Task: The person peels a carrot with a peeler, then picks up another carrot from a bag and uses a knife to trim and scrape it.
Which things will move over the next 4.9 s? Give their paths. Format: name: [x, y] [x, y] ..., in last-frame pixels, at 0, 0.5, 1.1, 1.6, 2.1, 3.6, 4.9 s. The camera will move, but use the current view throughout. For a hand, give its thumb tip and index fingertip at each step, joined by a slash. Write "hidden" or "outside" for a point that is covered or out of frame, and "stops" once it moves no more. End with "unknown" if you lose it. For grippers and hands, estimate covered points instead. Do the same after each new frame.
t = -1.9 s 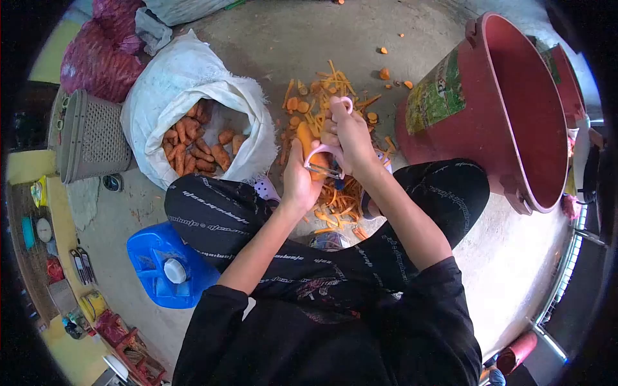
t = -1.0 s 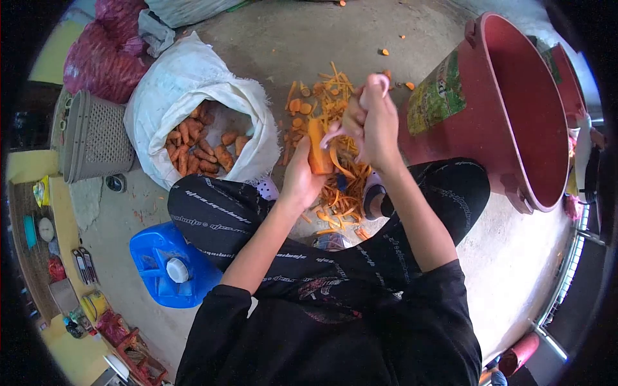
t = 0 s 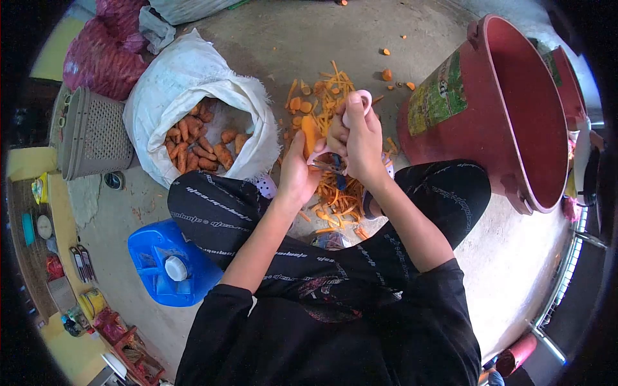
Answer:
long tapered carrot: [311, 142] [311, 143] [334, 158] [317, 143] stops
pink Y-shaped peeler: [339, 140] [337, 142] [352, 100] [341, 140] [338, 140] [342, 141] [345, 136]
left hand: [300, 133]/[316, 137] [302, 134]/[321, 136] [320, 143]/[339, 152] [303, 134]/[319, 138] [302, 136]/[318, 143] [303, 134]/[317, 148] [305, 132]/[315, 140]
right hand: [355, 95]/[347, 112] [347, 91]/[337, 109] [349, 75]/[351, 85] [361, 91]/[344, 110] [356, 92]/[342, 109] [363, 94]/[346, 111] [370, 87]/[351, 106]

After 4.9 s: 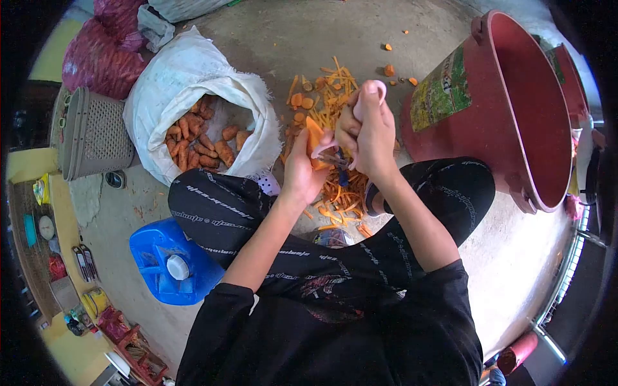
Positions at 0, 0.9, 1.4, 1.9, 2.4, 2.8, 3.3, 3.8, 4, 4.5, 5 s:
long tapered carrot: [317, 142] [320, 148] [331, 156] [312, 144] [318, 145] [320, 144] [315, 144] [323, 145] [323, 146] [310, 141] [330, 162]
pink Y-shaped peeler: [348, 133] [336, 134] [363, 94] [340, 137] [350, 128] [340, 138] [331, 125] [363, 95] [352, 122] [340, 138] [348, 112]
left hand: [306, 129]/[317, 138] [308, 133]/[325, 129] [312, 138]/[334, 143] [299, 131]/[312, 142] [304, 129]/[323, 123] [304, 133]/[325, 131] [297, 132]/[319, 132] [303, 132]/[328, 134] [304, 130]/[328, 126] [294, 130]/[308, 145] [308, 141]/[329, 143]
right hand: [373, 83]/[353, 102] [349, 83]/[339, 100] [357, 65]/[355, 71] [361, 85]/[344, 103] [369, 80]/[355, 97] [351, 85]/[341, 107] [338, 75]/[331, 96] [373, 59]/[361, 70] [369, 71]/[353, 89] [364, 89]/[346, 106] [361, 68]/[351, 84]

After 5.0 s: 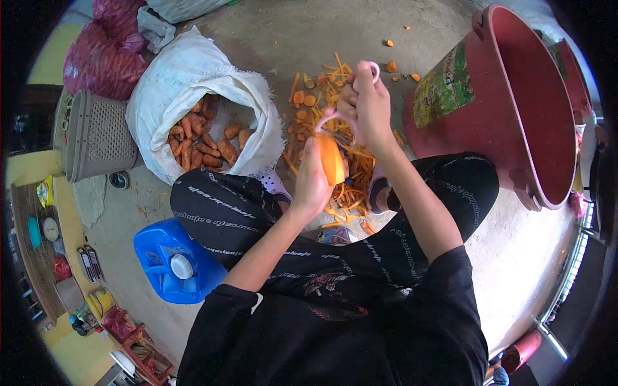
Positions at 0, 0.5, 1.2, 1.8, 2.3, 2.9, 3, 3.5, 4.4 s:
long tapered carrot: [331, 160] [328, 148] [317, 147] [330, 152] [318, 146] [321, 150] [319, 150] [341, 167] [321, 149]
pink Y-shaped peeler: [349, 109] [369, 91] [342, 132] [366, 91] [343, 139] [335, 135] [335, 134] [361, 96] [337, 135]
left hand: [309, 139]/[331, 140] [307, 132]/[332, 136] [301, 130]/[324, 130] [316, 134]/[333, 138] [311, 131]/[320, 145] [312, 134]/[329, 135] [313, 133]/[329, 135] [331, 146]/[349, 159] [308, 128]/[329, 134]
right hand: [360, 64]/[351, 81] [391, 55]/[377, 70] [360, 83]/[347, 101] [372, 56]/[364, 68] [359, 89]/[344, 109] [341, 82]/[333, 103] [344, 84]/[336, 101] [367, 61]/[361, 74] [353, 86]/[346, 104]

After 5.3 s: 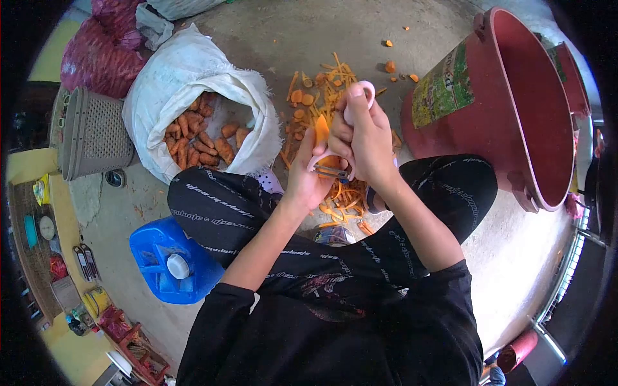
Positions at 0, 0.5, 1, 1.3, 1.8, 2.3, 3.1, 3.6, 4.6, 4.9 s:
long tapered carrot: [324, 145] [323, 147] [330, 158] [328, 150] [321, 143] [334, 158] [332, 161] [322, 140] [325, 145] [329, 157]
pink Y-shaped peeler: [343, 140] [336, 131] [344, 98] [380, 74] [342, 140] [362, 87] [349, 101] [343, 138] [345, 138] [368, 83]
left hand: [307, 130]/[323, 147] [303, 128]/[332, 125] [313, 137]/[338, 144] [313, 132]/[339, 136] [300, 132]/[323, 134] [317, 135]/[343, 144] [317, 138]/[335, 140] [310, 128]/[331, 135] [311, 130]/[326, 142] [316, 135]/[335, 142]
right hand: [358, 86]/[345, 108] [344, 76]/[334, 97] [358, 60]/[352, 74] [370, 56]/[376, 67] [353, 84]/[340, 107] [356, 57]/[356, 62] [364, 55]/[354, 75] [360, 85]/[343, 103] [361, 85]/[348, 104] [387, 46]/[375, 60]

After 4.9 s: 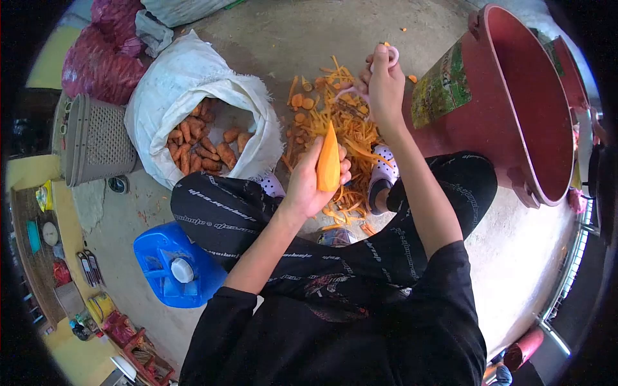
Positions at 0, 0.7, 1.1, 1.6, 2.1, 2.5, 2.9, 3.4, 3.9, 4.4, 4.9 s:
long tapered carrot: [328, 159] [327, 146] [327, 156] [333, 166] [334, 160] [317, 148] [318, 153] [549, 88] hidden hidden hidden
pink Y-shaped peeler: [365, 85] [342, 141] [350, 109] [344, 137] [371, 70] [356, 109] [351, 160] [519, 93] [368, 115] [336, 129] [326, 116]
short thick carrot: [231, 135] [231, 135] [231, 135] [231, 135] [231, 135] [231, 135] [231, 135] [231, 135] [231, 135] [234, 135] [227, 119]
left hand: [315, 138]/[334, 145] [312, 135]/[326, 144] [310, 134]/[332, 131] [318, 139]/[338, 141] [321, 142]/[345, 151] [311, 133]/[323, 133] [280, 114]/[297, 118] [197, 112]/[207, 102] [217, 145]/[217, 145] [233, 140]/[229, 131] [218, 114]/[229, 115]
right hand: [383, 48]/[371, 62] [358, 88]/[342, 108] [367, 61]/[358, 81] [352, 79]/[341, 101] [365, 54]/[370, 64] [336, 110]/[350, 115] [325, 173]/[339, 173] [558, 100]/[540, 75] [358, 91]/[363, 92] [340, 113]/[338, 118] [338, 166]/[349, 161]

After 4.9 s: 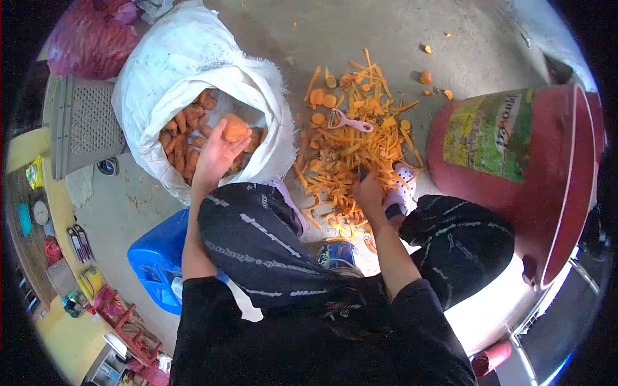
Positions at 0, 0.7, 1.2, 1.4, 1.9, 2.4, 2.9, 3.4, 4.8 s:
short thick carrot: [235, 130] [349, 223] [345, 209] [349, 209] [353, 210] [357, 208] [354, 200] [326, 198] [341, 201]
blue-handled knife: [362, 174] [421, 193] [409, 206] [394, 213] [385, 214] [378, 213] [366, 217] [424, 195] [380, 200]
left hand: [222, 122]/[237, 121] [369, 213]/[345, 182] [363, 204]/[344, 185] [364, 204]/[347, 185] [357, 209]/[350, 189] [356, 206]/[349, 189] [352, 197]/[342, 184] [353, 195]/[324, 174] [319, 177]/[342, 177]
right hand: [355, 183]/[367, 178] [423, 195]/[408, 194] [403, 195]/[391, 195] [391, 214]/[389, 207] [353, 237]/[388, 202] [355, 230]/[383, 211] [354, 222]/[369, 218] [396, 205]/[424, 165] [342, 232]/[391, 198]

